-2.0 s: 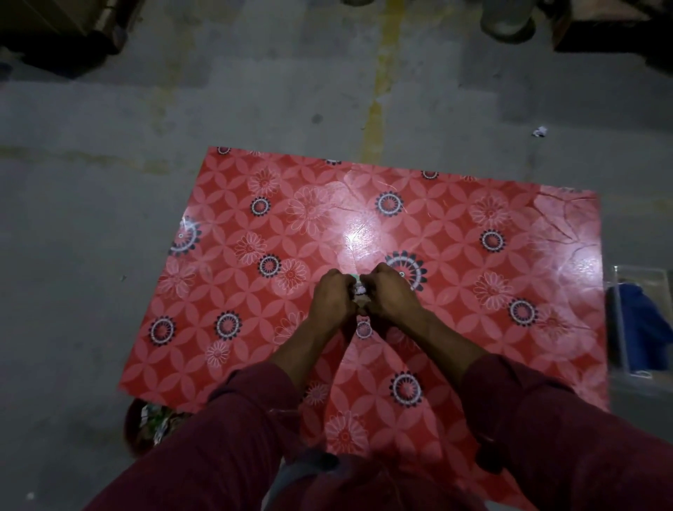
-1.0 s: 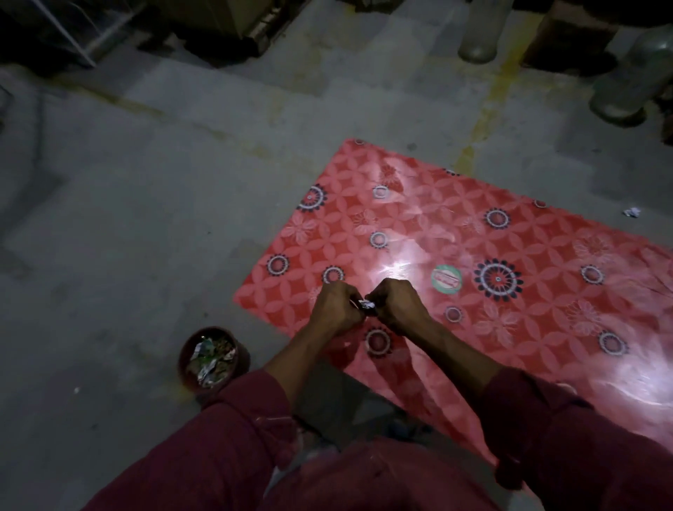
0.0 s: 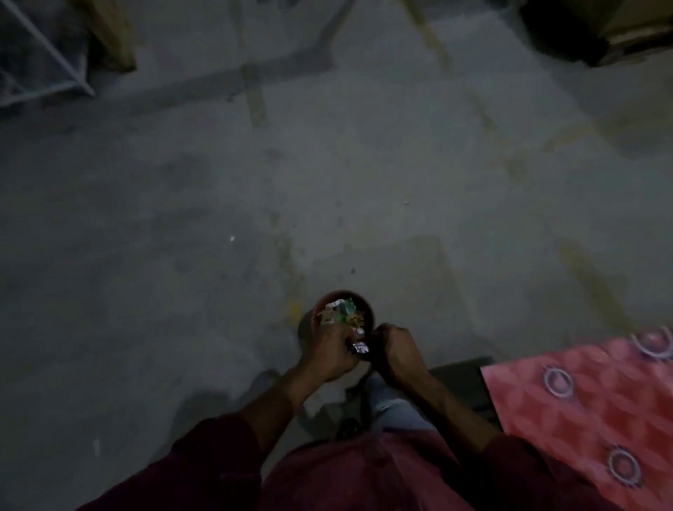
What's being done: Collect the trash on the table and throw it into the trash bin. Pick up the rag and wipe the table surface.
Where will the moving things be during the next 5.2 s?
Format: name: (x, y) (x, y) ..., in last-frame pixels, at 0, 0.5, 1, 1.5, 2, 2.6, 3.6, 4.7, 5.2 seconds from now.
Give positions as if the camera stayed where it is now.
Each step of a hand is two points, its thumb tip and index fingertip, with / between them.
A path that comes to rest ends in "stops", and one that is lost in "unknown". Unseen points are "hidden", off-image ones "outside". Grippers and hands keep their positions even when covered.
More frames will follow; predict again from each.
bunch of crumpled paper and wrapper scraps: (361, 347) (339, 311) (343, 318) (345, 326) (354, 328) (354, 328) hidden hidden hidden
left hand: (361, 350)/(359, 351) (338, 303)/(333, 307) (336, 305)/(333, 313) (332, 320)/(326, 321) (318, 300)/(318, 296) (328, 344)/(333, 339) outside outside outside
right hand: (368, 349)/(369, 347) (344, 305)/(346, 301) (339, 310)/(341, 310) (345, 314)/(350, 316) (349, 300)/(351, 300) (378, 397)/(386, 391) outside outside outside

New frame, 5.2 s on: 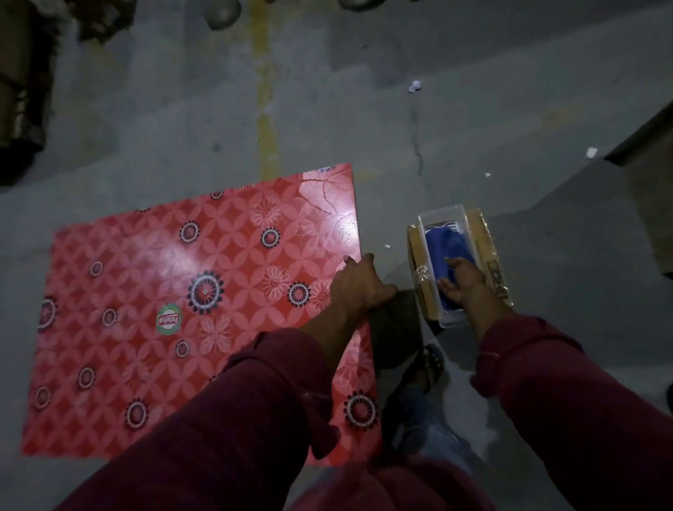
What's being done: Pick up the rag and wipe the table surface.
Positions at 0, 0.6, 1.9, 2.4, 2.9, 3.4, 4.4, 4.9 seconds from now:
blue cloth rag: (449, 258) (449, 255) (307, 370) (187, 431) (176, 420) (224, 399) (182, 413) (209, 415)
left hand: (404, 285)/(373, 263) (414, 291)/(378, 266) (267, 379)/(289, 372) (127, 440)/(143, 429) (100, 427)/(110, 428) (171, 401)/(186, 422) (152, 453)/(161, 398) (187, 479)/(183, 387)
right hand: (443, 261)/(455, 264) (437, 280)/(443, 271) (307, 384)/(297, 359) (151, 419)/(154, 402) (140, 426)/(144, 417) (145, 388)/(176, 386) (172, 421)/(153, 375) (196, 424)/(175, 402)

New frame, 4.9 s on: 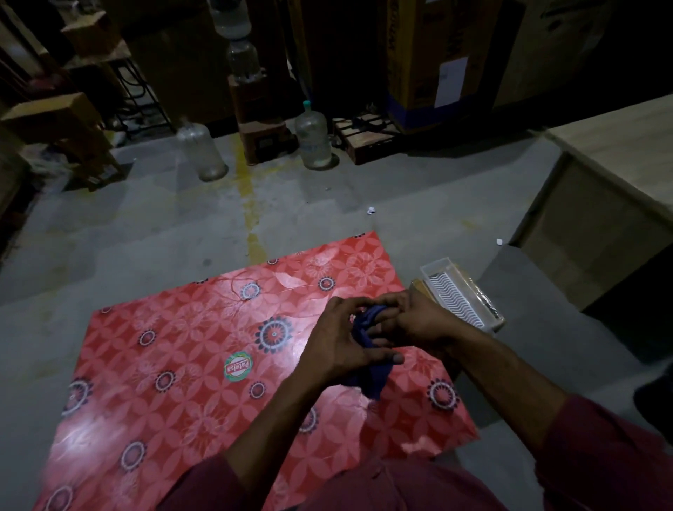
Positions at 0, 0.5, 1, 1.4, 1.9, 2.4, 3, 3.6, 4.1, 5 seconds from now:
blue cloth rag: (370, 351) (390, 310) (405, 399) (412, 406) (416, 400) (413, 406) (396, 350) (391, 323) (377, 294) (362, 250)
left hand: (396, 356)/(375, 300) (363, 313)/(368, 303) (389, 428)/(387, 409) (357, 377)/(348, 361) (340, 357)/(322, 341) (339, 355)/(322, 339) (333, 333)/(317, 320) stops
right hand: (379, 337)/(365, 320) (427, 313)/(412, 281) (459, 424)/(450, 403) (395, 431)/(397, 384) (413, 425)/(405, 381) (422, 428)/(397, 392) (393, 372)/(386, 334) (380, 343)/(381, 312) (363, 310)/(367, 283) (351, 258)/(361, 239)

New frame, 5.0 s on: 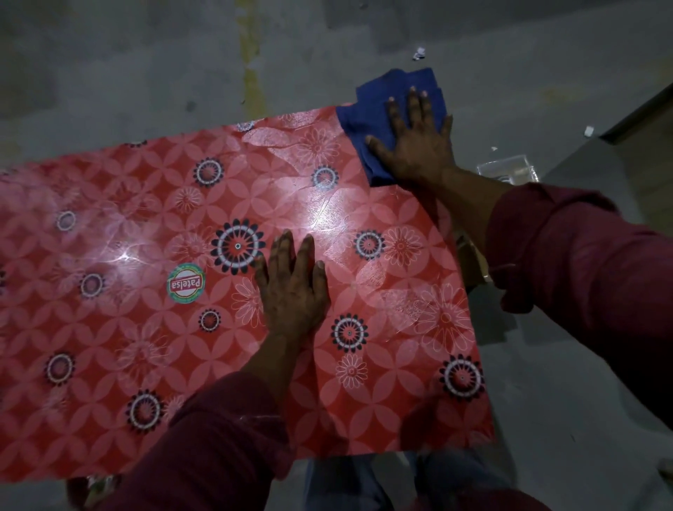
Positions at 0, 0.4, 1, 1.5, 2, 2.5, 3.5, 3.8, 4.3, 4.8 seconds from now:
blue cloth rag: (394, 126) (340, 134) (358, 165) (365, 174) (278, 234) (378, 236) (329, 260) (284, 299) (334, 307) (325, 357)
left hand: (316, 263)/(303, 237) (315, 263)/(302, 237) (308, 263)/(299, 245) (230, 257)/(223, 234) (211, 264)/(203, 236) (218, 267)/(208, 234) (193, 267)/(194, 236) (194, 270)/(197, 240) (194, 283)/(200, 253) (170, 322)/(157, 295)
right hand: (372, 140)/(395, 104) (309, 141)/(332, 111) (333, 185)/(342, 146) (328, 174)/(365, 150) (269, 263)/(260, 225) (344, 219)/(387, 211) (293, 253)/(331, 231) (262, 323)/(266, 280) (299, 295)/(339, 277) (299, 375)/(310, 332)

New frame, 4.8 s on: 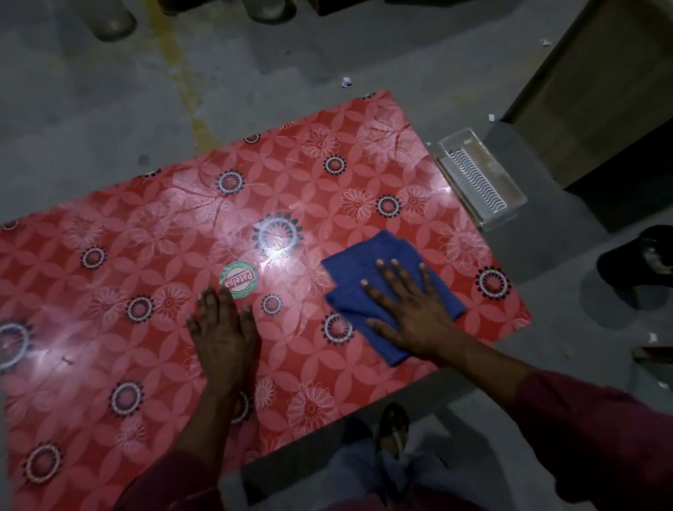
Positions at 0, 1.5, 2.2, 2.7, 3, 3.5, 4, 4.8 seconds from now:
blue cloth rag: (391, 295) (294, 376) (262, 350) (310, 312) (257, 304) (287, 300) (228, 326) (229, 310)
left hand: (243, 310)/(220, 293) (200, 404)/(192, 384) (141, 357)/(132, 341) (138, 332)/(121, 314) (134, 330)/(119, 312) (132, 329)/(118, 310) (119, 332)/(102, 317) (120, 333)/(105, 317)
right hand: (373, 319)/(371, 280) (266, 406)/(272, 357) (230, 363)/(248, 321) (289, 335)/(297, 292) (227, 319)/(247, 280) (270, 329)/(273, 284) (223, 361)/(206, 319) (230, 343)/(207, 306)

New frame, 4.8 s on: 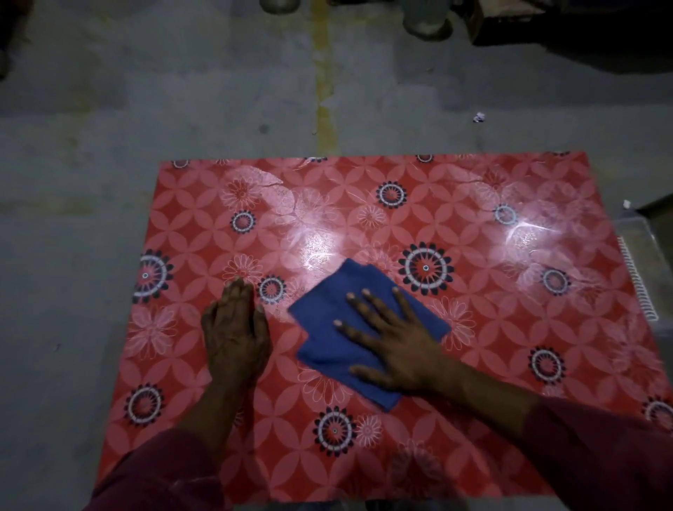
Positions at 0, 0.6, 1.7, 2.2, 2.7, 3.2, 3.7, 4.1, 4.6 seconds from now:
blue cloth rag: (365, 331) (331, 283) (398, 198) (305, 215) (359, 204) (281, 235) (247, 195) (324, 245) (251, 300)
left hand: (253, 309)/(243, 287) (249, 282)/(241, 266) (250, 279)/(237, 262) (250, 280)/(238, 261) (212, 267)/(204, 250) (166, 265)/(156, 241) (166, 264)/(156, 241) (164, 262)/(155, 238) (167, 267)/(159, 242)
right hand: (355, 365)/(344, 317) (308, 313)/(311, 266) (372, 214)/(382, 182) (283, 240)/(288, 205) (324, 203)/(354, 186) (257, 253)/(271, 217) (217, 203)/(238, 174) (295, 257)/(321, 224) (225, 321)/(237, 279)

